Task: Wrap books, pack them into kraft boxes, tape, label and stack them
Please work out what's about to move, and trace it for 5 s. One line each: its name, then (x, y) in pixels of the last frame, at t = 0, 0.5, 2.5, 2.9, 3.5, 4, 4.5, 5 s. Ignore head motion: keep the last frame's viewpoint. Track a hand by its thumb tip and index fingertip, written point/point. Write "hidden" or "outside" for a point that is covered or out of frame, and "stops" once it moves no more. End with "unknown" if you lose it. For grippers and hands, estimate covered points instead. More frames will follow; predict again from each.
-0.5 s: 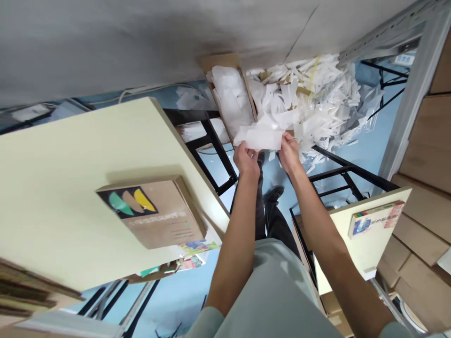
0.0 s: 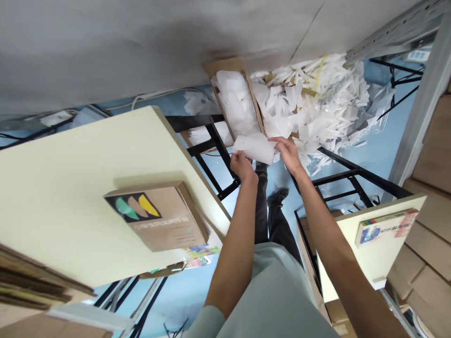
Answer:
long white foam wrapping sheet: hidden hidden hidden (257, 100) outside (405, 286) (380, 274) (374, 291)
small white foam sheet: (255, 147) (248, 145) hidden hidden hidden (233, 158) stops
left hand: (241, 151)/(242, 148) (251, 157)/(238, 153) unknown
right hand: (273, 144)/(266, 143) (228, 119)/(230, 120) (276, 141)/(274, 140) (278, 132)/(278, 122) (353, 195)/(328, 171) (392, 293)/(373, 272) (359, 278)/(358, 270) (368, 306)/(354, 298)

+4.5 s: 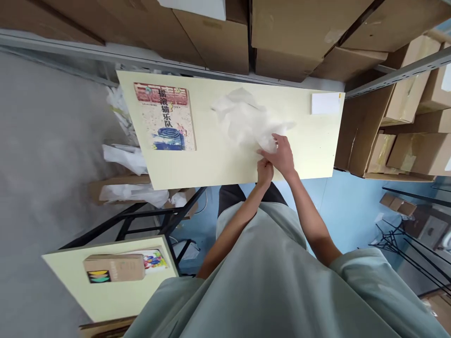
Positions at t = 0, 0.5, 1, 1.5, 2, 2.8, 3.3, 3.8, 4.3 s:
book with red and blue cover: (166, 117) (166, 117) (166, 117) (166, 117) (166, 117) (166, 117) (166, 117) (162, 122) (218, 137)
long white foam wrapping sheet: (248, 122) (276, 134) (281, 135) (267, 136) (264, 138) (269, 140) stops
left hand: (273, 162)/(276, 162) (264, 137)/(258, 125) (259, 123)/(244, 107) (205, 113)/(206, 118) (197, 126)/(199, 130) (265, 144)/(251, 124) (210, 146)/(200, 128) (149, 127)/(146, 135) (203, 146)/(209, 153)
right hand: (266, 144)/(270, 136) (310, 142)/(307, 152) (311, 144)/(308, 149) (323, 140)/(321, 148) (320, 140)/(319, 149) (259, 144)/(267, 127) (235, 146)/(245, 131) (175, 137)/(181, 129) (225, 145)/(235, 142)

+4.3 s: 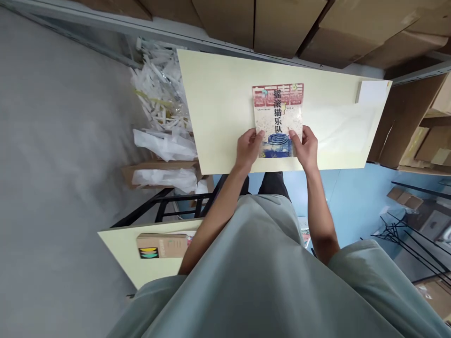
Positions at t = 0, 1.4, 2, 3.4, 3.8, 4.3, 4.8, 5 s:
book with red and blue cover: (278, 120) (304, 119) (309, 123) (299, 132) (295, 139) (296, 138) (292, 130) (299, 144)
long white foam wrapping sheet: (326, 130) (341, 126) (328, 125) (306, 139) (301, 143) (298, 142) (292, 132) (299, 146)
left hand: (263, 129)/(262, 137) (309, 127)/(301, 124) (295, 130)/(291, 122) (303, 151)/(308, 138) (297, 143)/(293, 132) (289, 142)/(283, 139) (289, 147)/(286, 144) (290, 150)/(289, 143)
right hand: (291, 128)/(289, 126) (311, 133)/(300, 132) (328, 131)/(325, 134) (314, 140)/(310, 138) (322, 148)/(323, 152) (317, 147)/(317, 150) (300, 141)/(295, 142) (302, 142)/(303, 143)

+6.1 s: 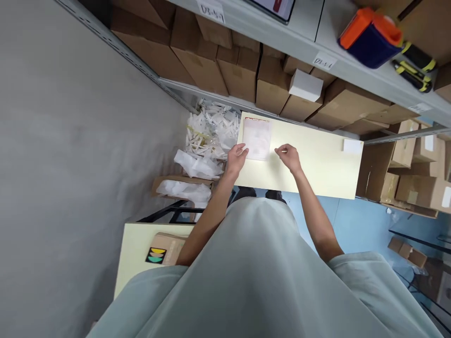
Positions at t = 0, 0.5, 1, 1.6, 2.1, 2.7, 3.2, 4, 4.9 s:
kraft box with white label: hidden outside outside outside outside outside (52, 308) (313, 153) (316, 150)
left hand: (249, 149)/(246, 146) (265, 186)/(262, 185) (229, 265)/(232, 255) outside outside outside outside (292, 162)/(286, 155) (310, 154)/(303, 144)
right hand: (275, 148)/(278, 151) (297, 185)/(296, 184) (243, 285)/(249, 268) outside outside outside (148, 311)/(164, 277) (354, 169)/(351, 165) (350, 166)/(344, 164)

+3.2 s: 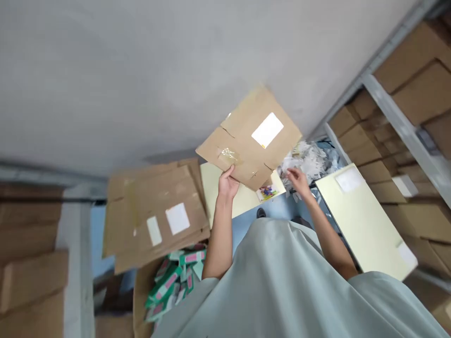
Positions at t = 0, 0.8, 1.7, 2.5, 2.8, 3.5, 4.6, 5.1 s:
kraft box with white label: (250, 139) (393, 214) (399, 215) (400, 213) (403, 213) (396, 213) (398, 221) (404, 220)
left hand: (235, 165)/(234, 162) (379, 197)/(376, 192) (393, 204)/(390, 196) (397, 212)/(396, 207) (401, 208)/(398, 195) (395, 204)/(382, 194) (391, 209)/(382, 197) (398, 209)/(386, 197)
right hand: (286, 173)/(286, 172) (415, 247)/(411, 247) (414, 240)/(405, 240) (415, 228)/(396, 228) (423, 227)/(407, 228) (405, 225)/(404, 223) (402, 237)/(407, 235) (406, 234)/(406, 232)

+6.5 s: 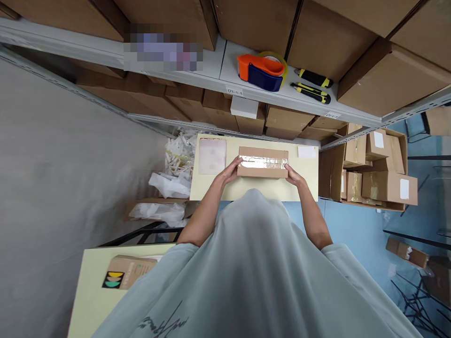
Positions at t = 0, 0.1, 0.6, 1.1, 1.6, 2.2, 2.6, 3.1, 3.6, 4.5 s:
kraft box with white label: (262, 162) (262, 161) (260, 162) (253, 163) stops
orange and blue tape dispenser: (261, 71) (261, 71) (261, 71) (261, 71) (262, 70) (268, 150) (269, 163) (276, 174) (279, 180) (274, 195)
left hand: (245, 157)/(248, 156) (246, 155)/(248, 155) (245, 155)/(244, 157) (249, 145)/(251, 127) (248, 89)/(252, 66) (260, 170)/(259, 165) (261, 173)/(260, 169) (275, 164)/(272, 165) (285, 168)/(277, 170) unknown
right hand: (282, 163)/(275, 164) (282, 161)/(275, 162) (279, 161)/(276, 160) (274, 143)/(278, 128) (266, 84)/(269, 70) (262, 162)/(264, 154) (264, 172)/(265, 165) (275, 187)/(278, 177) (280, 193)/(281, 184) (269, 201)/(268, 196)

